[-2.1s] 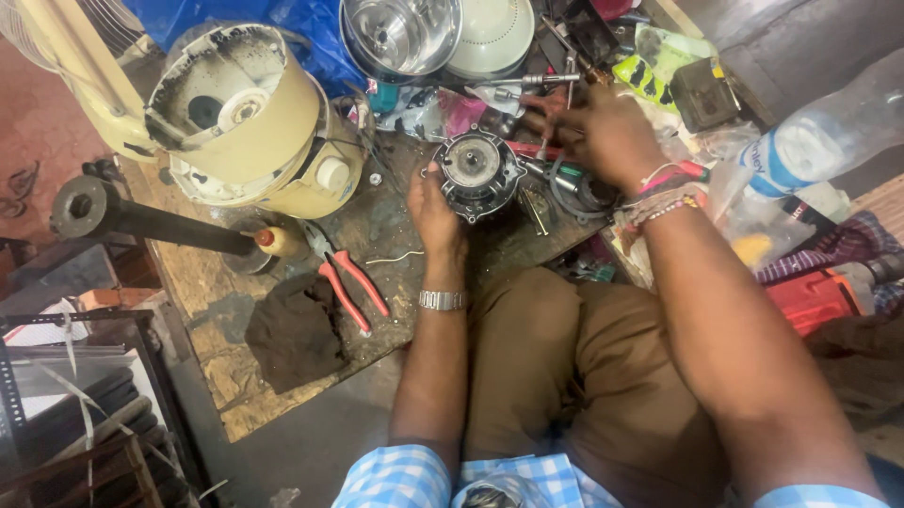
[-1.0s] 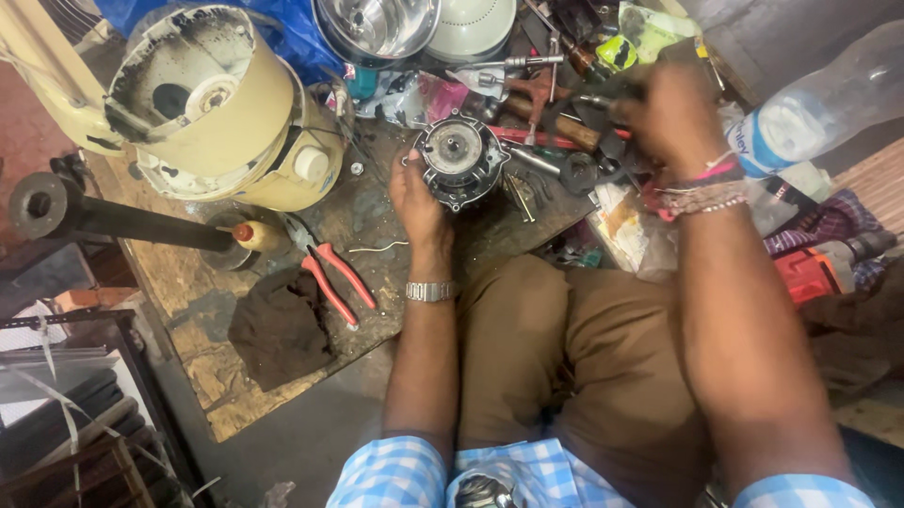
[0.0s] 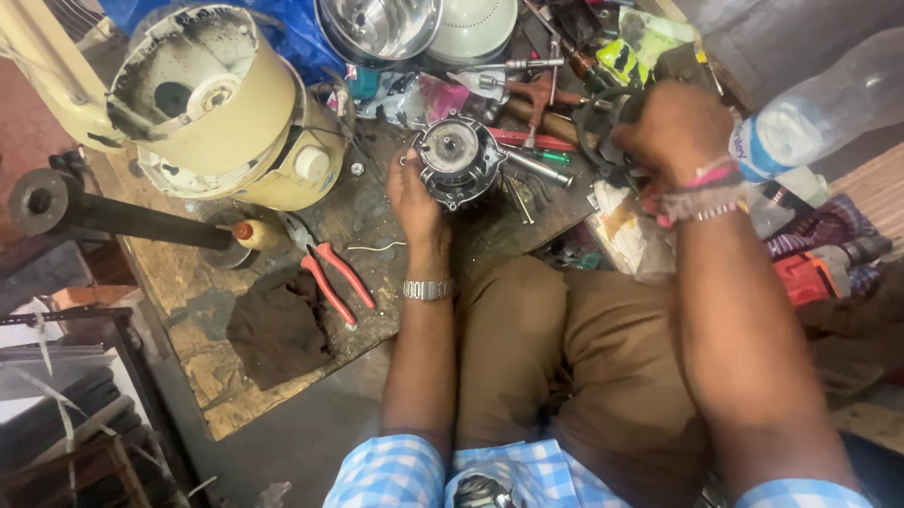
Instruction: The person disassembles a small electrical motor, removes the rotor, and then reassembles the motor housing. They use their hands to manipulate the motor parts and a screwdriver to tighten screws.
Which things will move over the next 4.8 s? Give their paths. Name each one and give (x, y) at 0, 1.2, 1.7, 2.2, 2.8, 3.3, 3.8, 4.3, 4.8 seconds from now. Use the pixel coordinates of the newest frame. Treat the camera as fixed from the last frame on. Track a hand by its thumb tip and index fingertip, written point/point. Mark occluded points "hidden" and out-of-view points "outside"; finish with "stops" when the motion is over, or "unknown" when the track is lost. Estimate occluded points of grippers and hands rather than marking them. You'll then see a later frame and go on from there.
ball-peen hammer with wooden handle: (545, 120) (545, 120) (529, 113) (515, 98) hidden (280, 180) (333, 185) (391, 190) (465, 129)
rusty red three-armed tool: (537, 93) (537, 93) (516, 68) (521, 48) (503, 79) (485, 109) stops
right hand: (615, 138)/(643, 124) (556, 121)/(555, 114) (529, 124)/(547, 103) (515, 129)/(521, 93) (508, 145)/(499, 101) (466, 157)/(451, 117) (527, 166)/(520, 115) (504, 201)/(485, 161) (532, 156)/(526, 107)

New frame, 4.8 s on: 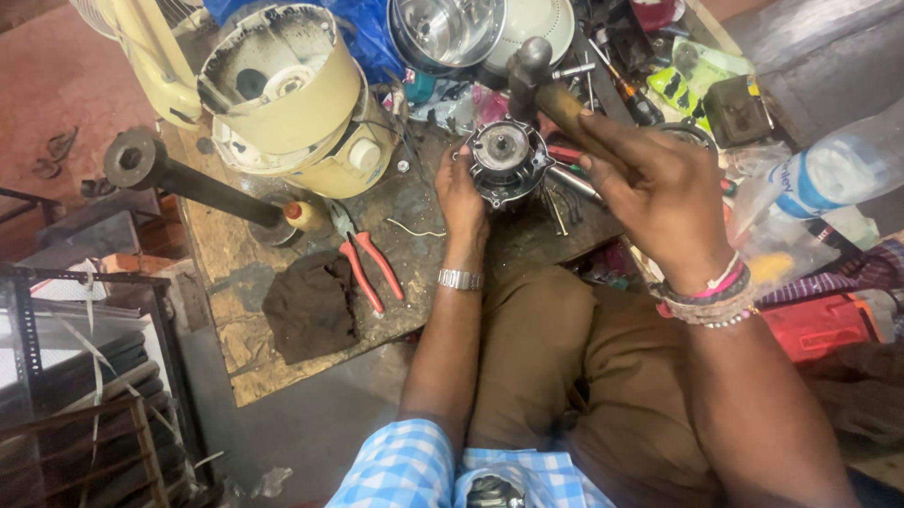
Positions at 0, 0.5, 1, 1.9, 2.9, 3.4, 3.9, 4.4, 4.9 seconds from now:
small electric motor with wires: (506, 159) (506, 163) (507, 161) (507, 163) (501, 164) (505, 164) (521, 166) (520, 173) (495, 179)
ball-peen hammer with wooden handle: (565, 111) (557, 133) (571, 120) (568, 123) (557, 145) stops
left hand: (464, 149)/(472, 136) (465, 148)/(473, 135) (465, 151)/(472, 137) (467, 150)/(474, 137) (462, 153)/(470, 140) (454, 208)/(511, 211) (473, 206)/(523, 208) (473, 188)/(512, 165) (470, 175)/(467, 154)
right hand: (589, 164)/(590, 116) (583, 172)/(578, 132) (596, 163)/(596, 124) (591, 162)/(595, 123) (505, 211)/(511, 106) (520, 204)/(519, 115) (534, 207)/(535, 112) (534, 219)/(544, 136) (522, 241)/(529, 140)

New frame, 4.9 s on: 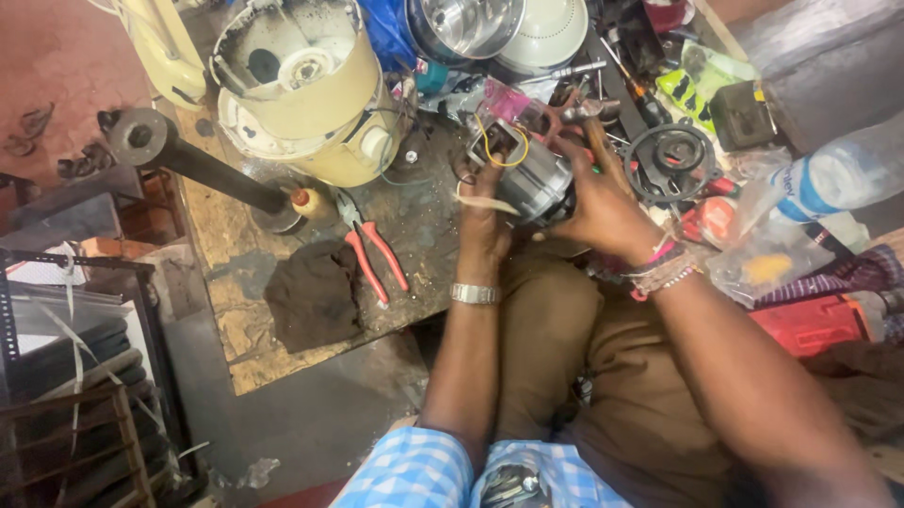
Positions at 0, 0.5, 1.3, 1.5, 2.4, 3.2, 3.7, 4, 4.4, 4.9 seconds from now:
small electric motor with wires: (520, 169) (510, 167) (498, 172) (498, 173) (502, 174) (498, 171) (499, 172) (499, 171) (500, 171) (493, 170)
left hand: (495, 164)/(490, 141) (524, 181)/(492, 148) (509, 189)/(474, 151) (511, 190)/(469, 152) (510, 188)/(471, 153) (509, 189)/(469, 153) (510, 190)/(464, 151) (511, 190)/(467, 151) (510, 187)/(465, 145) (500, 183)/(461, 149)
right hand: (543, 234)/(561, 130) (530, 236)/(553, 129) (540, 203)/(538, 146) (545, 201)/(535, 153) (563, 182)/(549, 148) (541, 196)/(541, 152) (542, 202)/(545, 158) (551, 188)/(535, 160) (552, 189)/(544, 150) (535, 198)/(542, 152)

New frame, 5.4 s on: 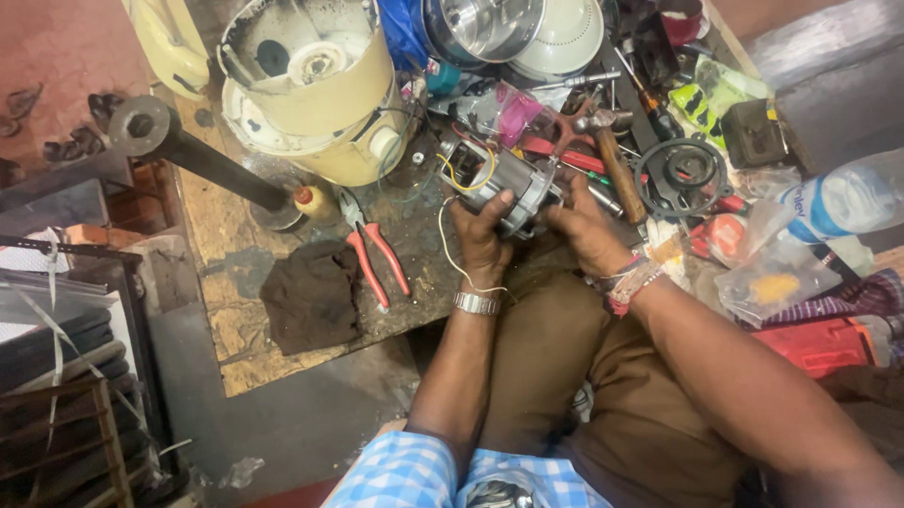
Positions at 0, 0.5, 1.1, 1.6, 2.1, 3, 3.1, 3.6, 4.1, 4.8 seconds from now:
small electric motor with wires: (500, 182) (500, 179) (513, 181) (509, 181) (499, 182) (502, 181) (502, 183) (508, 184) (526, 192) (522, 190)
left hand: (509, 197)/(475, 159) (503, 193)/(468, 156) (502, 194)/(479, 151) (510, 195)/(479, 151) (492, 196)/(466, 158) (492, 198)/(472, 157) (495, 197)/(470, 156) (504, 193)/(473, 156) (524, 207)/(495, 160) (516, 199)/(493, 159)
right hand: (548, 212)/(546, 174) (536, 250)/(577, 142) (516, 248)/(570, 141) (515, 244)/(566, 143) (565, 208)/(591, 130) (551, 218)/(565, 152) (548, 218)/(561, 155) (591, 241)/(590, 208) (586, 257)/(584, 233) (556, 241)/(559, 201)

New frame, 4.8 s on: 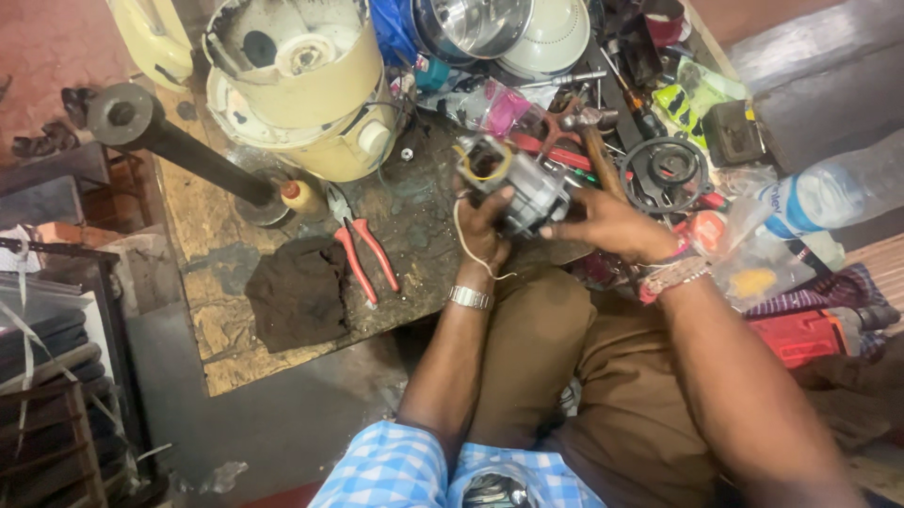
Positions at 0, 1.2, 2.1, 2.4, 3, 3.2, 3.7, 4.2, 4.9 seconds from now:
small electric motor with wires: (514, 185) (489, 176) (501, 172) (507, 178) (508, 178) (518, 184) stops
left hand: (509, 193)/(485, 154) (479, 189)/(468, 153) (494, 184)/(470, 146) (500, 190)/(474, 148) (499, 188)/(474, 152) (510, 191)/(482, 151) (522, 199)/(486, 150) (516, 187)/(481, 157) (520, 190)/(485, 157)
right hand: (547, 236)/(550, 196) (532, 202)/(543, 161) (507, 236)/(548, 145) (510, 238)/(552, 139) (593, 230)/(601, 184) (575, 248)/(580, 228) (575, 256)/(575, 233) (560, 232)/(575, 168) (546, 237)/(555, 175)

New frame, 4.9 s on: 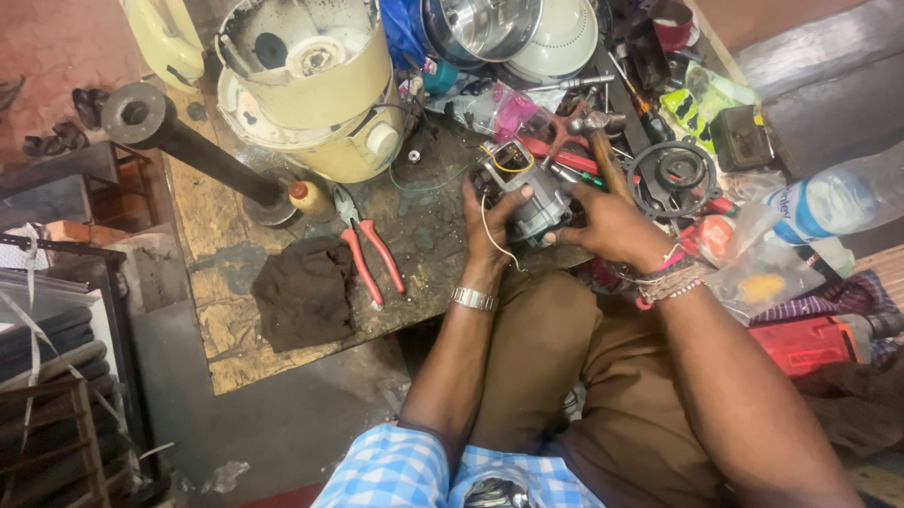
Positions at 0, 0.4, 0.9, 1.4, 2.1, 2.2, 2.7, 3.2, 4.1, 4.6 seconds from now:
left hand: (527, 192)/(492, 159) (522, 210)/(496, 156) (524, 215)/(498, 155) (519, 210)/(498, 154) (527, 210)/(500, 151) (527, 209)/(493, 150) (526, 209)/(501, 155) (521, 212)/(497, 155) (523, 202)/(499, 153) (520, 192)/(490, 154)
right hand: (552, 239)/(562, 178) (554, 244)/(557, 205) (558, 249)/(560, 208) (559, 257)/(540, 227) outside outside outside/(627, 485) (508, 376)/(500, 364) (593, 192)/(591, 187) (584, 186)/(585, 184)

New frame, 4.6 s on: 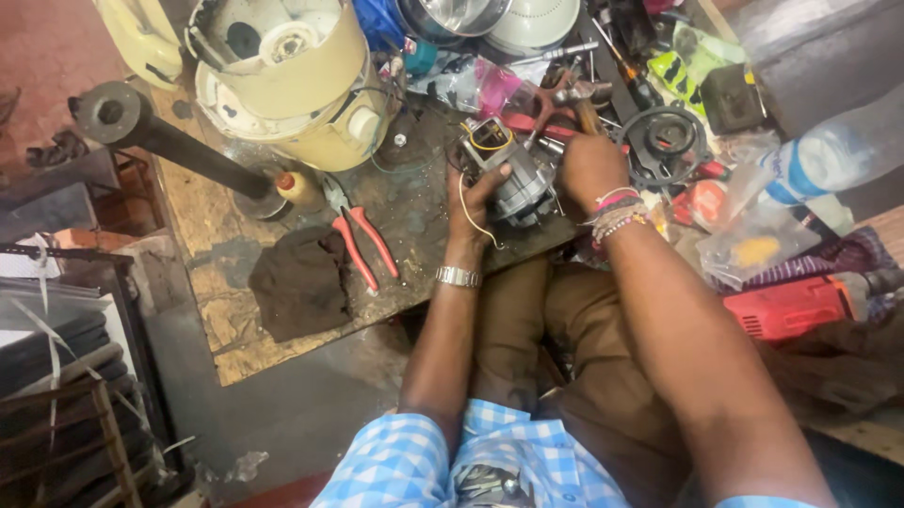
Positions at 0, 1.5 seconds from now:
left hand: (508, 168)/(477, 133) (532, 156)/(456, 127)
right hand: (577, 160)/(578, 158) (554, 93)/(551, 84)

